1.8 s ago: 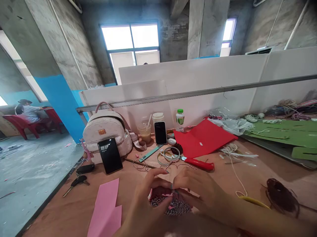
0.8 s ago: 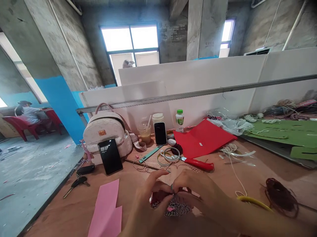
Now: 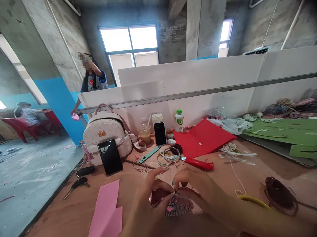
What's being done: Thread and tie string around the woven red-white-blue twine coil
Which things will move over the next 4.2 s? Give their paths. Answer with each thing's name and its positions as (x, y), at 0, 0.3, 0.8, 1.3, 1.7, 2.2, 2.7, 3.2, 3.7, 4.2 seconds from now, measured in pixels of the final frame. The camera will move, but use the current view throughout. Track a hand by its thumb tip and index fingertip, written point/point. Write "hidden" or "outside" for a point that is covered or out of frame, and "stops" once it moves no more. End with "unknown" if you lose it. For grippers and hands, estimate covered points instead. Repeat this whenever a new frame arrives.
woven red-white-blue twine coil: (173, 203) (173, 203) (172, 204) (172, 202) (172, 203) (172, 203) (169, 200) (168, 197) (164, 201) (161, 200)
thin red-and-white twine: (179, 165) (179, 165) (179, 165) (179, 165) (179, 165) (179, 165) (179, 165) (170, 166) (174, 164) (182, 172)
left hand: (170, 194)/(167, 172) (169, 193)/(165, 173) (168, 193)/(162, 173) (164, 190)/(165, 176) (169, 190)/(167, 183) (165, 189)/(166, 180) (159, 184)/(163, 185) (159, 178)/(160, 183) (156, 172)/(146, 192) (158, 170)/(156, 183)
right hand: (177, 188)/(175, 190) (178, 190)/(176, 192) (180, 195)/(177, 201) (181, 187)/(176, 186) (173, 188)/(173, 181) (175, 191)/(174, 185) (179, 189)/(171, 181) (181, 188)/(171, 178) (176, 176)/(171, 176) (173, 184)/(165, 190)

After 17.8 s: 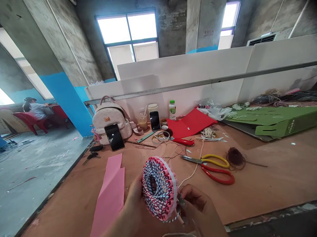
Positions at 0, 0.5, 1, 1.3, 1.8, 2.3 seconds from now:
long white string: (180, 186) (180, 186) (180, 186) (178, 189) (177, 191) (177, 192)
left hand: (152, 173)/(159, 181) (152, 172)/(157, 174) unknown
right hand: (179, 200)/(177, 202) (178, 200)/(176, 199) (180, 197)/(177, 199) (182, 195)/(180, 198) (183, 194)/(180, 197) (187, 192)/(184, 201)

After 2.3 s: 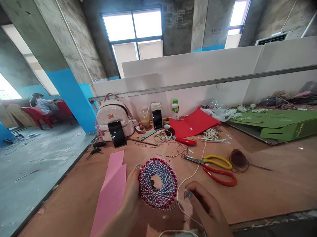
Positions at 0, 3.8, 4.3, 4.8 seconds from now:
woven red-white-blue twine coil: (158, 183) (177, 197) (171, 192) (166, 189)
long white string: (178, 190) (192, 174) (191, 175) (180, 185)
right hand: (188, 190)/(185, 199) (175, 195)/(174, 198) (182, 197)/(179, 199) (178, 200)/(180, 201)

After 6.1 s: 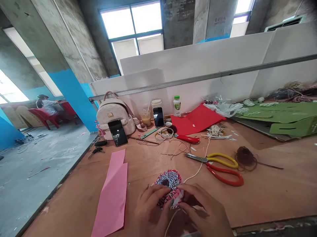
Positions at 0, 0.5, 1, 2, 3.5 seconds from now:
woven red-white-blue twine coil: (169, 187) (162, 181) (162, 182) (163, 180) (161, 175)
long white string: (185, 182) (177, 204) (178, 199) (179, 200) (168, 194)
left hand: (168, 200)/(170, 190) (159, 188)/(163, 190) (157, 186)/(161, 188) (168, 201)/(175, 203) (158, 192)/(160, 197)
right hand: (179, 200)/(176, 190) (184, 210)/(176, 190) unknown

